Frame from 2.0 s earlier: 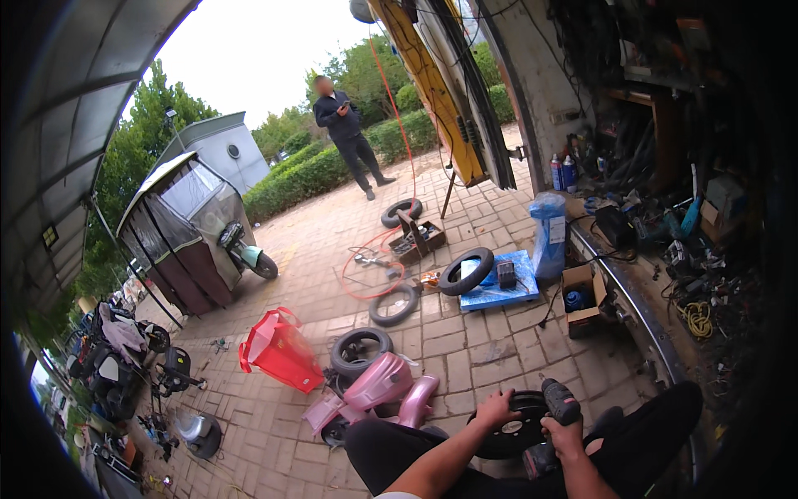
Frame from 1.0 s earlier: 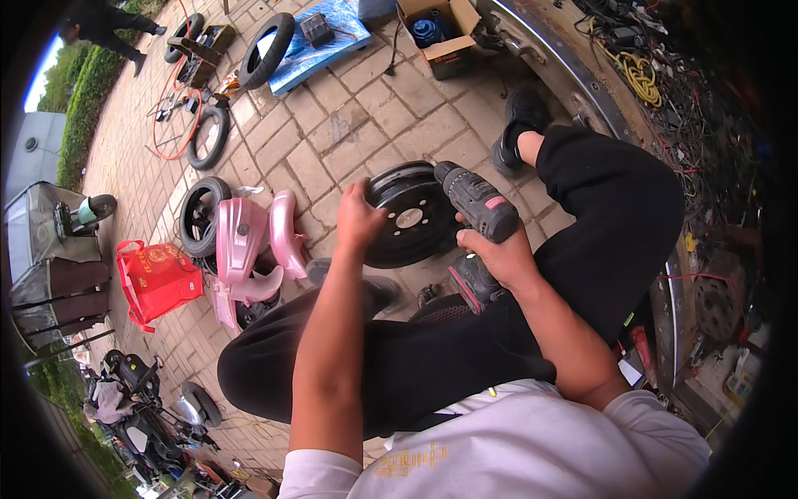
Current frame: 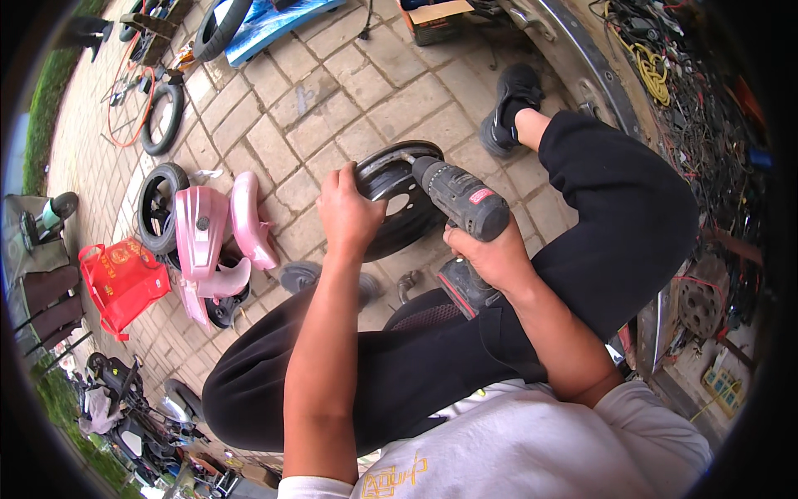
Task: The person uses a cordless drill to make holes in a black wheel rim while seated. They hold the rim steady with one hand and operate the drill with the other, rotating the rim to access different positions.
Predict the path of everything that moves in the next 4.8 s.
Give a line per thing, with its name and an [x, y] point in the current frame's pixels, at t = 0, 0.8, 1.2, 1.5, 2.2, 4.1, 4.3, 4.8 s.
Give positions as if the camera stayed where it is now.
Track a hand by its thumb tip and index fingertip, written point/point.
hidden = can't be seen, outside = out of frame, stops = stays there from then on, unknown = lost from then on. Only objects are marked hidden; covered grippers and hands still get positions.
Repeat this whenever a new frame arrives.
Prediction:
gray cordless drill: [465, 203] [465, 204] [476, 199] [472, 201] [472, 201] [431, 205] [446, 198] [450, 194]
black wheel rim: [399, 200] [402, 199] [404, 201] [403, 202] [402, 202] [383, 207] stops
left hand: [375, 198]/[352, 165] [381, 197]/[357, 165] [380, 200]/[357, 164] [381, 201]/[358, 164] [378, 199]/[354, 165] [362, 196]/[341, 165] [357, 197]/[338, 165] [352, 199]/[333, 168]
right hand: [445, 234]/[451, 226] [451, 234]/[453, 229] [457, 231]/[459, 226] [456, 235]/[458, 228] [453, 236]/[457, 233] [424, 231]/[426, 214] [439, 223]/[445, 211] [441, 225]/[441, 214]

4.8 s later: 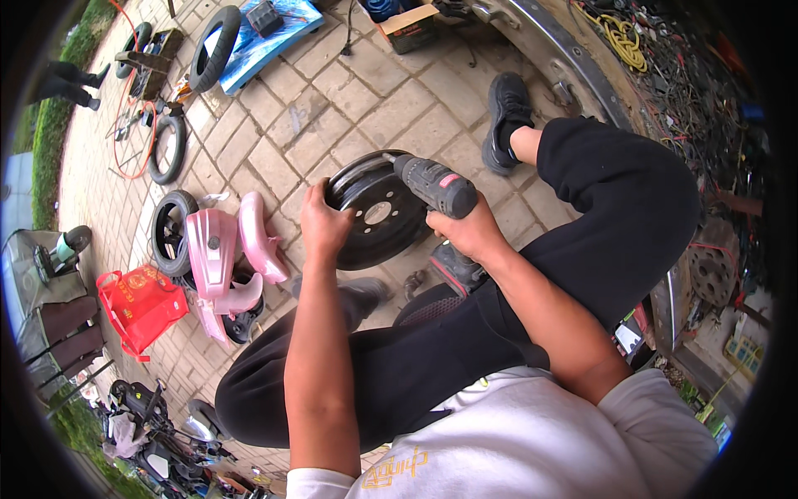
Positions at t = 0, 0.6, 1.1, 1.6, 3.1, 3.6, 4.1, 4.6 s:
gray cordless drill: [438, 190] [441, 189] [446, 189] [430, 198] [458, 193] [458, 194] [464, 189] [464, 189]
left hand: [349, 206]/[328, 179] [350, 212]/[325, 181] [357, 197]/[334, 166] [369, 197]/[346, 171] [360, 209]/[336, 177] stops
right hand: [432, 220]/[432, 210] [432, 215]/[433, 213] [436, 217]/[441, 215] [427, 222]/[429, 210] [448, 225]/[451, 222] [450, 223]/[454, 222] stops

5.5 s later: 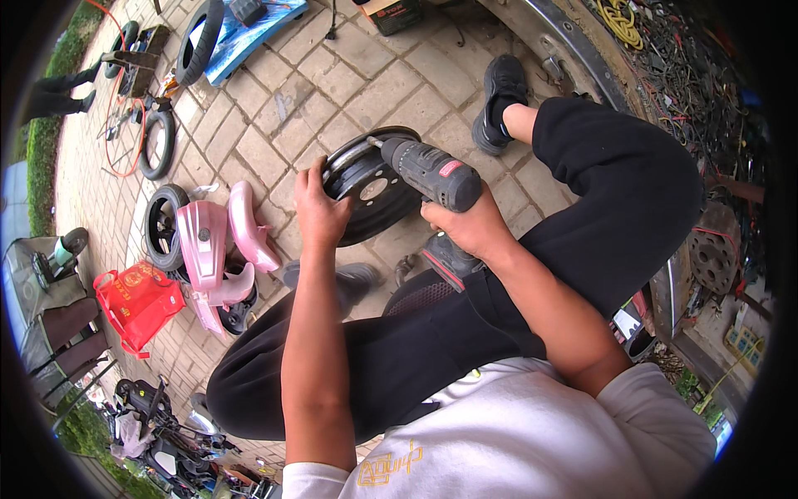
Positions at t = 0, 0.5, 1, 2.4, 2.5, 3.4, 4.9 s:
gray cordless drill: [435, 176] [418, 177] [405, 188] [404, 178] [410, 175] [432, 171] [411, 175]
black wheel rim: [373, 186] [369, 186] [371, 195] [361, 194] stops
left hand: [349, 190]/[324, 157] [342, 187]/[317, 156] [359, 175]/[312, 147] [341, 185]/[322, 150] [339, 189]/[321, 150] [328, 197]/[316, 158] [330, 193]/[311, 160]
right hand: [431, 208]/[432, 196] [416, 205]/[415, 166] [404, 219]/[401, 167] [409, 209]/[400, 174] [416, 207]/[413, 188] [429, 203]/[430, 196] [412, 202]/[408, 158]

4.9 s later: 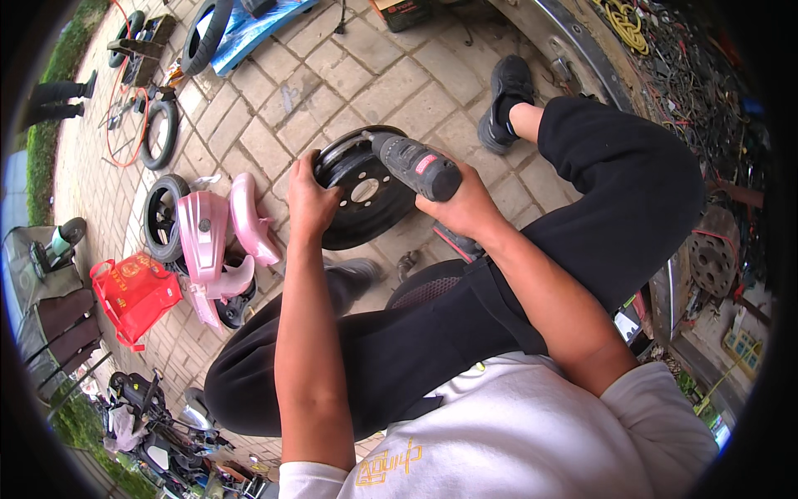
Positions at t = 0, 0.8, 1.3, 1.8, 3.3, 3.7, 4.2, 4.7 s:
gray cordless drill: [419, 168] [439, 169] [439, 180] [438, 166] [435, 182] [436, 177] [425, 188] [422, 185]
black wheel rim: [365, 188] [361, 198] [361, 175] [368, 169] [380, 199] stops
left hand: [336, 185]/[318, 152] [344, 203]/[305, 168] [344, 186]/[318, 150] [345, 178]/[323, 149] [357, 191]/[338, 160] [356, 192]/[338, 160] [358, 192]/[340, 160] [352, 192]/[335, 164]
right hand: [420, 195]/[416, 152] [430, 201]/[431, 191] [434, 214]/[428, 192] [432, 197]/[433, 169] [430, 207]/[432, 161] [433, 205]/[433, 163] [423, 217]/[421, 169] [424, 209]/[419, 167]

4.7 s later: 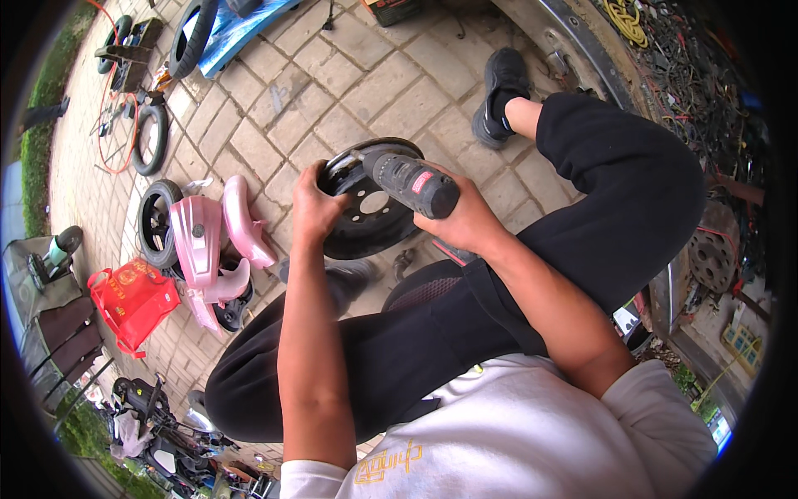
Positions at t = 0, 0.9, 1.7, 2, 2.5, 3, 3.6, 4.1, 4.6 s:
gray cordless drill: [415, 186] [453, 153] [438, 162] [427, 161] [426, 160] [427, 173] [433, 160] [441, 154] [441, 148]
black wheel rim: [370, 202] [354, 149] [366, 163] [365, 165] [374, 166] [373, 168] [374, 164] [370, 164] [364, 167]
left hand: [345, 193]/[326, 164] [347, 179]/[305, 152] [336, 159]/[330, 146] [341, 159]/[338, 147] [347, 160]/[340, 147] [345, 162]/[339, 146] [348, 164]/[342, 150] [342, 168]/[337, 153] [335, 172]/[334, 157]
right hand: [418, 211]/[412, 167] [436, 183]/[426, 159] [419, 187]/[409, 168] [404, 192]/[400, 169] [418, 194]/[418, 170] [417, 206]/[418, 187] [418, 191]/[418, 190] [421, 187]/[416, 170] [422, 181]/[413, 165]

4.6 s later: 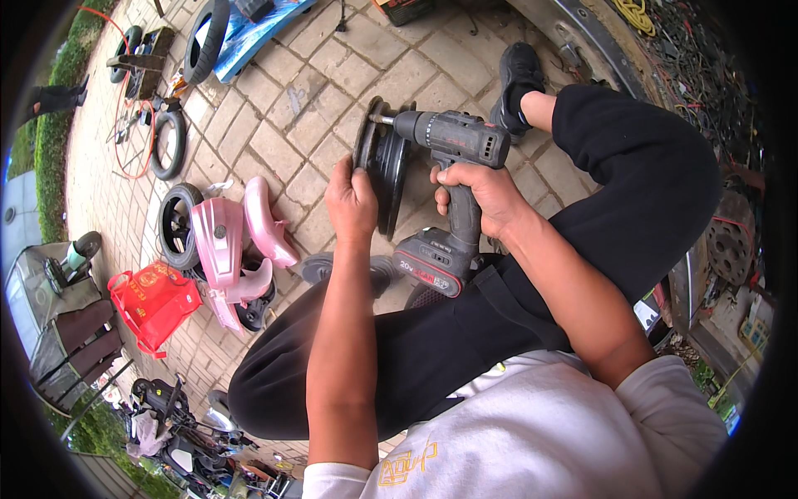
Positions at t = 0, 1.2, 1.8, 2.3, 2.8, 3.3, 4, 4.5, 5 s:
gray cordless drill: [460, 143] [439, 159] [428, 153] [431, 166] [430, 174] [431, 158] [430, 158] [432, 156] [436, 173]
black wheel rim: [385, 165] [378, 172] [377, 175] [378, 177] [377, 180] [376, 176] [375, 178] [377, 177] [380, 182]
left hand: [356, 170]/[355, 155] [346, 173]/[348, 165] [340, 171]/[346, 185] [340, 171]/[346, 185] [339, 173]/[345, 186] [339, 174]/[344, 186] [339, 174]/[345, 187] [339, 175]/[345, 187] [347, 162]/[347, 163]
right hand: [443, 176]/[434, 161] [422, 194]/[421, 179] [416, 184]/[416, 183] [422, 197]/[429, 198] [422, 207]/[427, 200] [421, 189]/[425, 194] [419, 188]/[423, 192] [421, 187]/[423, 190] [425, 208]/[421, 193]

